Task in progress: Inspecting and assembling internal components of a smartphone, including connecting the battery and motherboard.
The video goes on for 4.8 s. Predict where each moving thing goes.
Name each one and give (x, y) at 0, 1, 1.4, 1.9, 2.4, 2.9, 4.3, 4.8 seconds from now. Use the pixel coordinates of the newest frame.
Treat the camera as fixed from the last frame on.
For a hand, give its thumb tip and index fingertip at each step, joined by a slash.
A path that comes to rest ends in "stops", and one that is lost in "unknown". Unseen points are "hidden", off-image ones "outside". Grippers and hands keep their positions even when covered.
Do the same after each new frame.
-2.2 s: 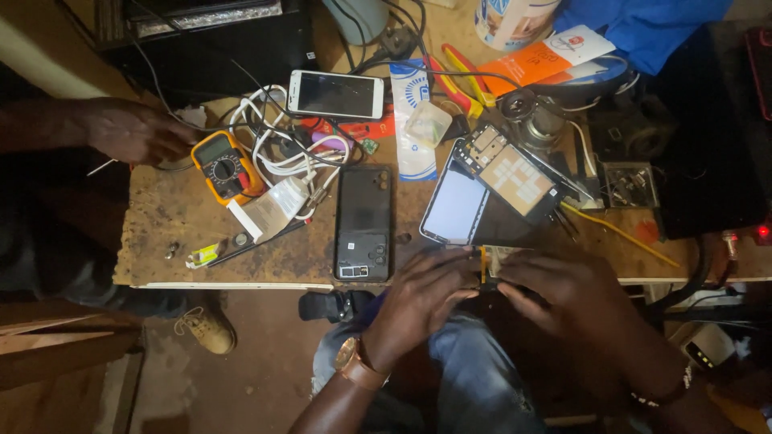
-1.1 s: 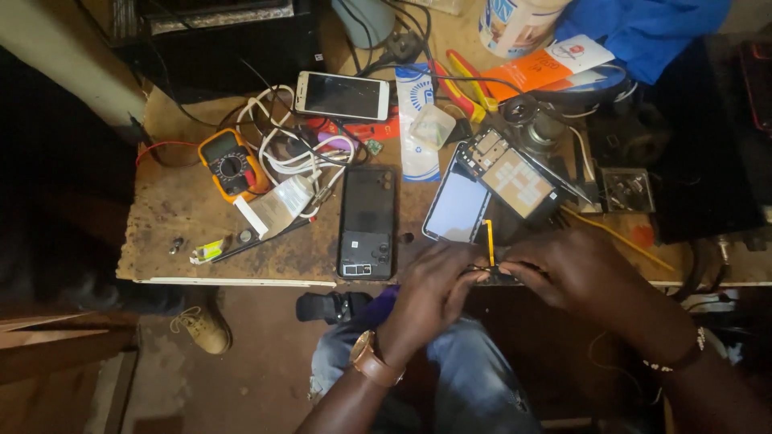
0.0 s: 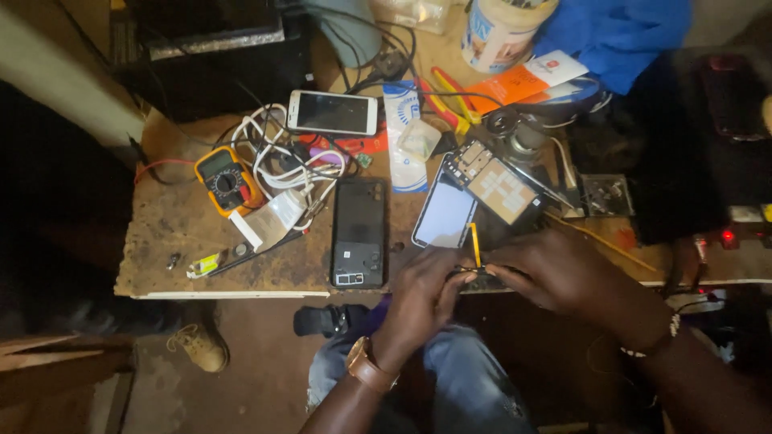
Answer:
opened smartphone with blue motherboard and orange flex cable: (485, 278) (491, 278) (489, 278) (488, 278) (487, 277) (489, 277) (506, 273) (507, 270)
right hand: (491, 271)/(490, 272) (487, 271)/(510, 277) (490, 270)/(515, 278) (489, 270)/(517, 278) (488, 270)/(518, 278) (489, 270)/(516, 277) (571, 264)/(550, 227) (530, 288)/(520, 244)

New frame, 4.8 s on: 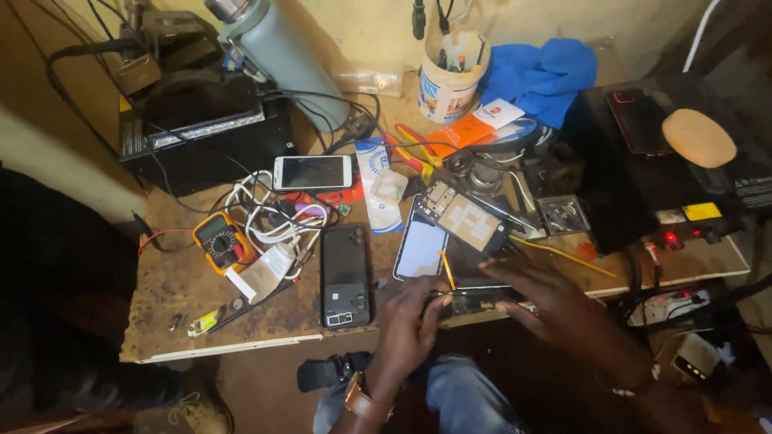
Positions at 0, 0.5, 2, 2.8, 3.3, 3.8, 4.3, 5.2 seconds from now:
opened smartphone with blue motherboard and orange flex cable: (473, 293) (457, 286) (386, 309) (412, 320) (405, 324) (404, 319) (391, 298) (378, 306)
loose flat phone battery: hidden hidden (353, 330) (348, 342) (337, 347) (339, 343) (359, 319) (450, 284)
left hand: (442, 295)/(447, 291) (429, 289)/(418, 256) (396, 318)/(416, 287) (416, 342)/(431, 304) (410, 343)/(435, 311) (410, 334)/(422, 301) (401, 310)/(406, 286) (324, 294)/(401, 253)
right hand: (500, 308)/(484, 269) (495, 286)/(479, 269) (433, 369)/(426, 331) (421, 337)/(412, 310) (458, 317)/(463, 283) (431, 322)/(425, 295) (411, 344)/(419, 292) (481, 307)/(499, 272)

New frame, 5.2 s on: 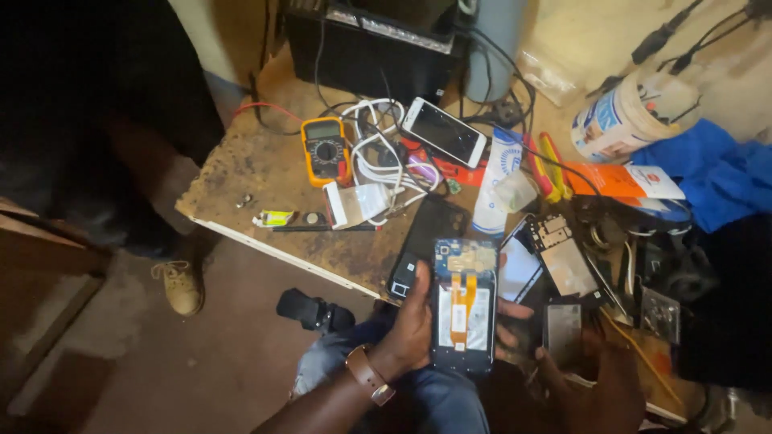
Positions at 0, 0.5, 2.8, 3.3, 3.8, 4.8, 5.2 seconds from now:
opened smartphone with blue motherboard and orange flex cable: (463, 306) outside outside outside outside outside (502, 383)
left hand: (418, 265)/(508, 267) (433, 389)/outside unknown
right hand: (543, 356)/(581, 336) outside/(594, 416) outside outside outside/(609, 382) outside (534, 399)/(539, 347)

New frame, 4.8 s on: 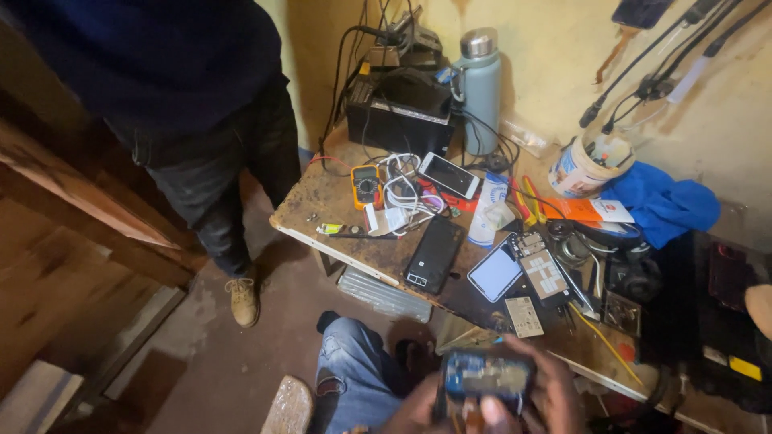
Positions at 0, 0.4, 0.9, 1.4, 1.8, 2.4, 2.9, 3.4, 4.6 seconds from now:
opened smartphone with blue motherboard and orange flex cable: (485, 392) (476, 332) (478, 308) (468, 305) (469, 302) (464, 307) (463, 312) (462, 312) (454, 289)
left hand: (481, 399)/(497, 373) (472, 341)/(473, 313) (481, 306)/(482, 301) (467, 306)/(476, 293) (468, 300)/(479, 286) (454, 299)/(469, 295) (444, 307)/(451, 310) (438, 309)/(444, 311) (459, 289)/(468, 274)
right hand: (487, 391)/(505, 337) (491, 330)/(500, 305) (486, 300)/(487, 284) (474, 299)/(477, 284) (475, 298)/(479, 281) (504, 293)/(491, 284) (486, 307)/(495, 286) (482, 308)/(485, 293) (461, 333)/(459, 340)

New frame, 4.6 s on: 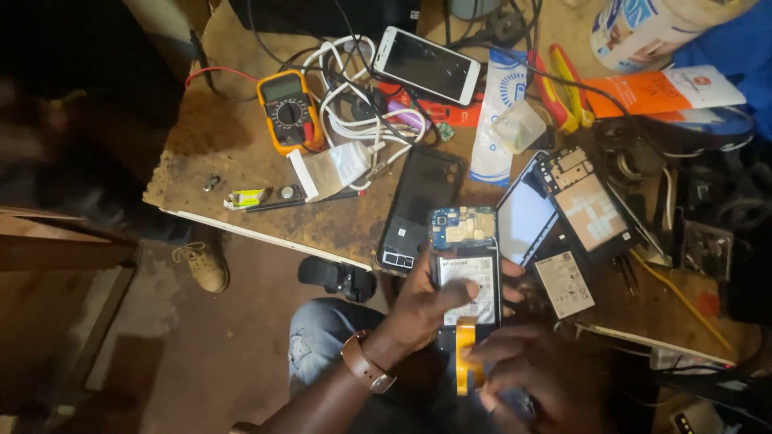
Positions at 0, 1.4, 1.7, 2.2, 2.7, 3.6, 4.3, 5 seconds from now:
opened smartphone with blue motherboard and orange flex cable: (466, 277) (473, 248) (471, 251) (478, 256) (477, 252) (485, 260) (480, 266) (482, 266)
black phone midframe with copper panel: (585, 205) (585, 205) (581, 186) (560, 161) stops
thin metal pry tool: hidden hidden hidden hidden hidden (622, 197) (693, 201) (660, 209)
slim screwdriver with orange tip: hidden (769, 217) (769, 217) (680, 211) (659, 209) (620, 208) stops
left hand: (475, 283)/(484, 243) (501, 308)/(510, 261) (501, 305)/(508, 258) (508, 312)/(518, 264) (506, 308)/(514, 257) (513, 321)/(527, 269) (505, 324)/(523, 265) (505, 324)/(523, 267)
right hand: (492, 382)/(488, 389) (637, 292)/(644, 272) (594, 252)/(638, 213) (617, 247)/(622, 234) (631, 257)/(633, 252) (646, 225)/(643, 231) (715, 238)/(714, 205) (676, 232)/(658, 211)

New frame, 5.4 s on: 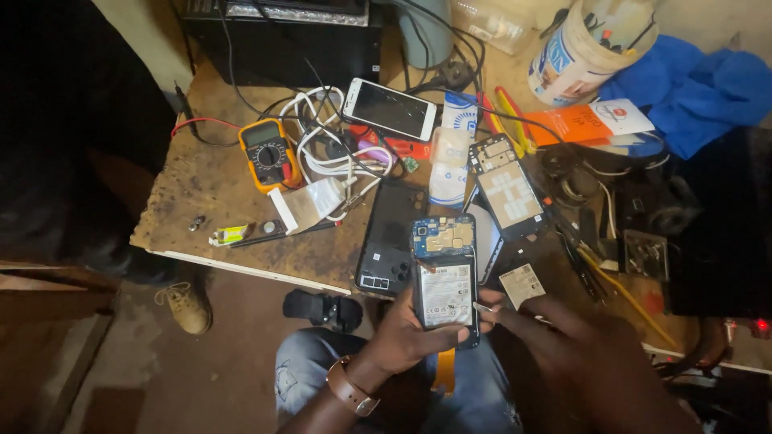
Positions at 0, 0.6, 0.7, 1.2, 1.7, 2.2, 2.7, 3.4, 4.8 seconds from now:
opened smartphone with blue motherboard and orange flex cable: (445, 283) (440, 282) (431, 276) (448, 292) (448, 288) (445, 292) (449, 289) (445, 297) (451, 304)
thin metal pry tool: (485, 309) (476, 303) (472, 295) (488, 295) (486, 282) (483, 299) (484, 303) (486, 309) (487, 323)
left hand: (470, 332)/(484, 286) (468, 324)/(465, 274) (462, 322)/(461, 279) (473, 346)/(488, 299) (474, 340)/(483, 283) (472, 338)/(484, 278) (425, 283)/(475, 281) (404, 272)/(490, 279) (413, 283)/(478, 290)
right hand: (531, 343)/(499, 312) (493, 328)/(483, 310) (505, 318)/(482, 300) (547, 326)/(500, 299) (516, 310)/(500, 290) (514, 310)/(490, 305) (493, 324)/(486, 287) (502, 315)/(504, 320) (502, 330)/(503, 335)

